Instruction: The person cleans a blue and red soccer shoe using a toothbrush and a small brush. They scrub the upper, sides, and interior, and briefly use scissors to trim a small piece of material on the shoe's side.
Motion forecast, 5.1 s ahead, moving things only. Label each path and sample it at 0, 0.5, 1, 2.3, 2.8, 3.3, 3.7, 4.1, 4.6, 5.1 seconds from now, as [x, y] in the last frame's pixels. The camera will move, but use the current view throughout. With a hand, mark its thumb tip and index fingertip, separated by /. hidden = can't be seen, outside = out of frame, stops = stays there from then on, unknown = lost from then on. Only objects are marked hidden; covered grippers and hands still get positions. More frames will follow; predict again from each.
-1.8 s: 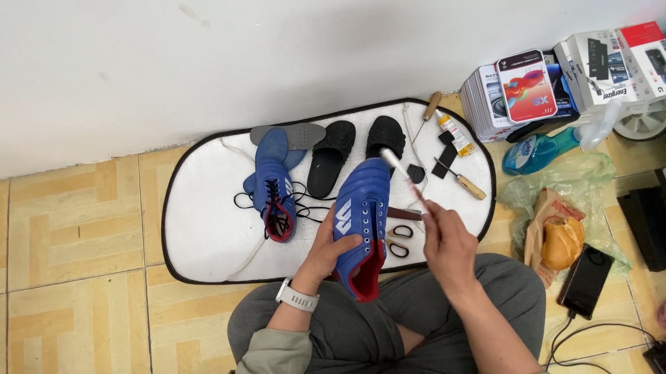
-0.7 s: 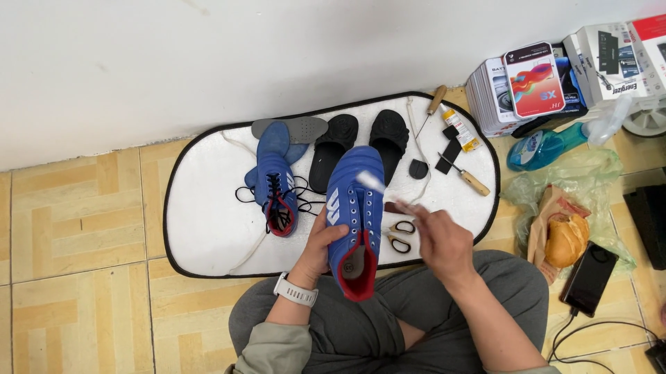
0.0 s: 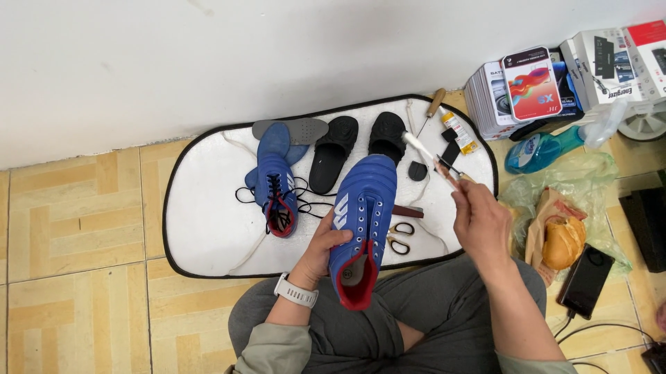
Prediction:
unlaced blue and red soccer shoe: [362, 226] [367, 226] [366, 222] [377, 215] [378, 213] [375, 215] [376, 215] [370, 209] [375, 212] [374, 207]
white and reddish toothbrush: [440, 168] [440, 171] [382, 222] [406, 209] [422, 187] [416, 208] [411, 210] [404, 219] [424, 186] [425, 180]
left hand: [355, 237]/[360, 198] [365, 237]/[364, 194] [372, 231]/[362, 198] [377, 253]/[371, 207] [380, 255]/[370, 204] [374, 251]/[371, 205] [375, 252]/[372, 207] [371, 244]/[365, 200] [374, 249]/[369, 202] [379, 240]/[368, 199]
right hand: [454, 191]/[457, 188] [457, 196]/[455, 190] [409, 230]/[406, 226] [438, 218]/[428, 214] [447, 206]/[437, 199] [450, 217]/[436, 212] [449, 214]/[438, 206] [443, 225]/[431, 221] [449, 202]/[440, 196] [437, 201]/[432, 190]

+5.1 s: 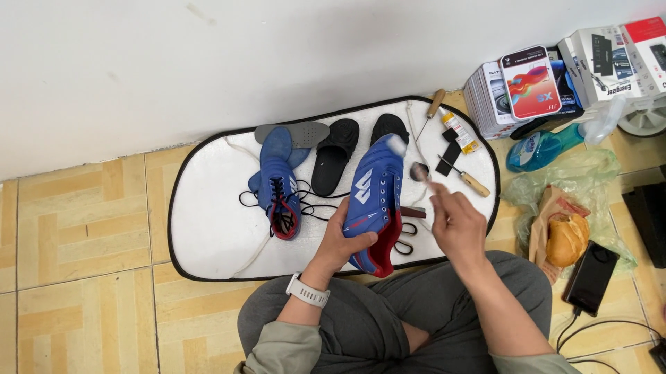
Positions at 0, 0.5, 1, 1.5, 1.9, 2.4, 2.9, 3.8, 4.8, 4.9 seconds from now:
unlaced blue and red soccer shoe: [374, 205] [374, 198] [368, 200] [363, 190] [360, 189] [367, 198] [394, 216] [396, 209] stops
white and reddish toothbrush: [424, 178] [408, 186] [428, 188] [400, 219] [426, 172] [413, 195] [447, 172] [458, 180] [457, 192] [455, 192]
left hand: [379, 237]/[368, 197] [376, 235]/[364, 192] [352, 223]/[353, 191] [347, 212]/[353, 182] [341, 213]/[347, 180] [351, 219]/[350, 182] [385, 248]/[379, 191] [364, 208]/[369, 199] [392, 212]/[384, 209] [396, 209]/[389, 206]
right hand: [436, 198]/[431, 187] [424, 203]/[422, 193] [444, 206]/[437, 208] [416, 218]/[406, 211] [442, 190]/[439, 182] [423, 205]/[418, 201] [429, 186]/[429, 208] [432, 188]/[434, 205] [434, 196]/[429, 212] [433, 196]/[428, 212]

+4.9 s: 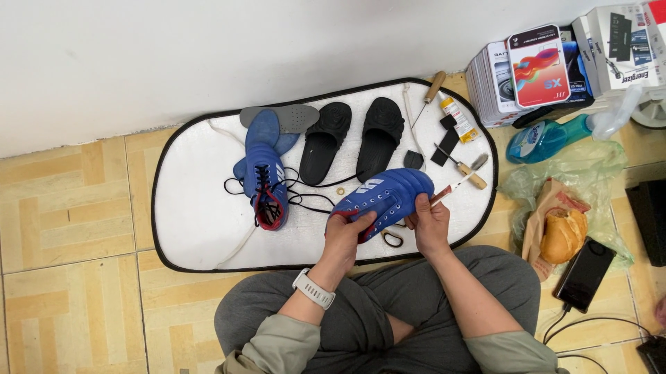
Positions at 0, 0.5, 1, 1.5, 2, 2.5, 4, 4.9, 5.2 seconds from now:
unlaced blue and red soccer shoe: [381, 204] [373, 206] [370, 212] [364, 209] [357, 208] [357, 203] [344, 196] [354, 194] [373, 201]
white and reddish toothbrush: [446, 191] [436, 191] [424, 201] [416, 202] [402, 211] [398, 195] [379, 229] [415, 190] [427, 186]
left hand: [380, 211]/[373, 205] [374, 208]/[372, 216] [393, 225]/[394, 214] [356, 210]/[356, 212] [354, 210]/[353, 206] [362, 219]/[350, 205] [297, 221]/[335, 194] [317, 217]/[348, 202] [353, 227]/[366, 222]
right hand: [422, 195]/[416, 211] [418, 195]/[412, 214] [409, 200]/[406, 218] [396, 203]/[392, 204] [391, 211]/[391, 200] [387, 204]/[383, 201] [398, 248]/[397, 243] [400, 216]/[417, 184] [412, 202]/[416, 192]

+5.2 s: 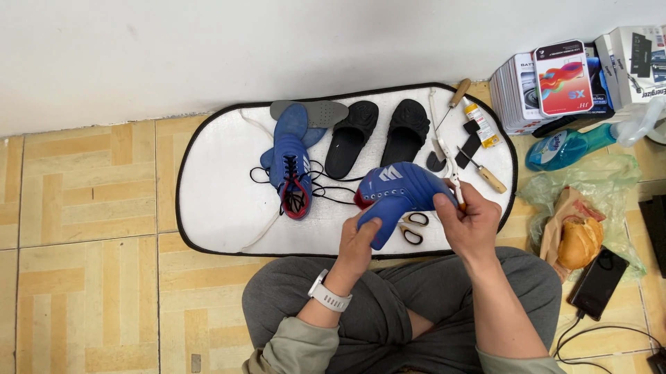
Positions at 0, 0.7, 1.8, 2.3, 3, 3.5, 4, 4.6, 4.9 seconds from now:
unlaced blue and red soccer shoe: [400, 194] [400, 200] [396, 214] [384, 211] [396, 208] [402, 240] [381, 237] stops
white and reddish toothbrush: [455, 182] [467, 223] [471, 213] [450, 225] [472, 198] [478, 167] [459, 190] [453, 186] [432, 201]
left hand: [378, 220]/[390, 216] [384, 210]/[388, 207] [394, 223]/[382, 207] [363, 198]/[368, 206] [377, 214]/[374, 203] [395, 212]/[391, 197] [375, 229]/[400, 208] [367, 221]/[395, 204] [398, 249]/[403, 210]
right hand: [440, 196]/[443, 188] [453, 212]/[447, 213] [450, 210]/[443, 229] [438, 218]/[434, 243] [450, 199]/[439, 225] [449, 182]/[452, 208] [478, 204]/[451, 210] [475, 206]/[468, 213] [453, 214]/[447, 219]

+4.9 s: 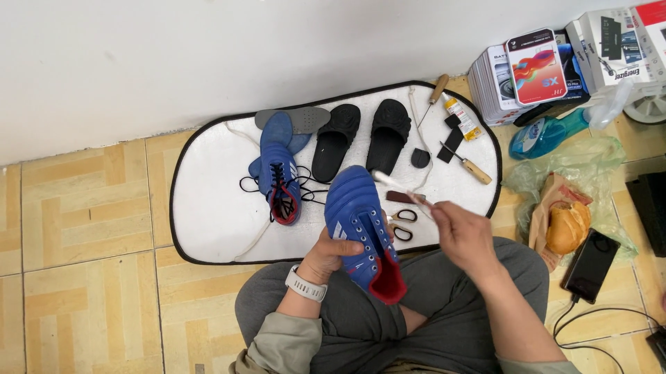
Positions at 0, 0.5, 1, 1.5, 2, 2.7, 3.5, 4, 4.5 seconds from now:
white and reddish toothbrush: [415, 198] [409, 200] [408, 196] [422, 189] [398, 203] [432, 186] [408, 197] [413, 193] [413, 191]
left hand: [379, 249]/[382, 210] [372, 246]/[375, 211] [368, 247]/[372, 211] [368, 243]/[366, 206] [374, 244]/[372, 207] [380, 247]/[375, 207] [380, 242]/[368, 205] [375, 249]/[370, 212] [372, 247]/[365, 203]
right hand: [436, 209]/[432, 215] [428, 201]/[423, 203] [421, 193]/[421, 196] [439, 184]/[437, 191] [415, 199]/[414, 203] [452, 185]/[455, 189] [428, 198]/[426, 202] [427, 190]/[427, 195] [431, 200]/[425, 206]

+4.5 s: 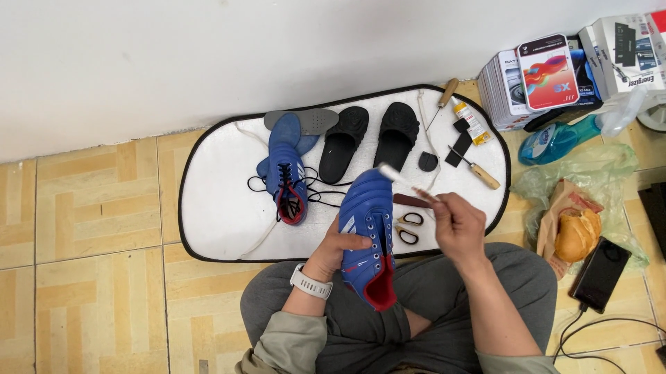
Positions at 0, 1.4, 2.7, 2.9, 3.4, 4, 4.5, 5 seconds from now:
unlaced blue and red soccer shoe: [367, 238] [352, 240] [369, 240] [369, 239] [366, 234] [367, 236] [369, 232] [368, 231]
white and reddish toothbrush: [419, 192] [411, 235] [428, 192] [405, 220] [423, 205] [410, 209] [402, 214] [422, 191]
left hand: [377, 247]/[371, 204] [330, 203]/[379, 227] [354, 217]/[377, 198] [358, 218]/[381, 201] [355, 215]/[378, 201] [354, 218]/[376, 202] [375, 225]/[376, 211] [373, 217]/[377, 207]
right hand: [437, 202]/[431, 208] [427, 226]/[427, 239] [447, 205]/[440, 209] [423, 226]/[420, 230] [438, 212]/[435, 217] [422, 215]/[420, 221] [420, 220]/[419, 220] [436, 206]/[431, 210]

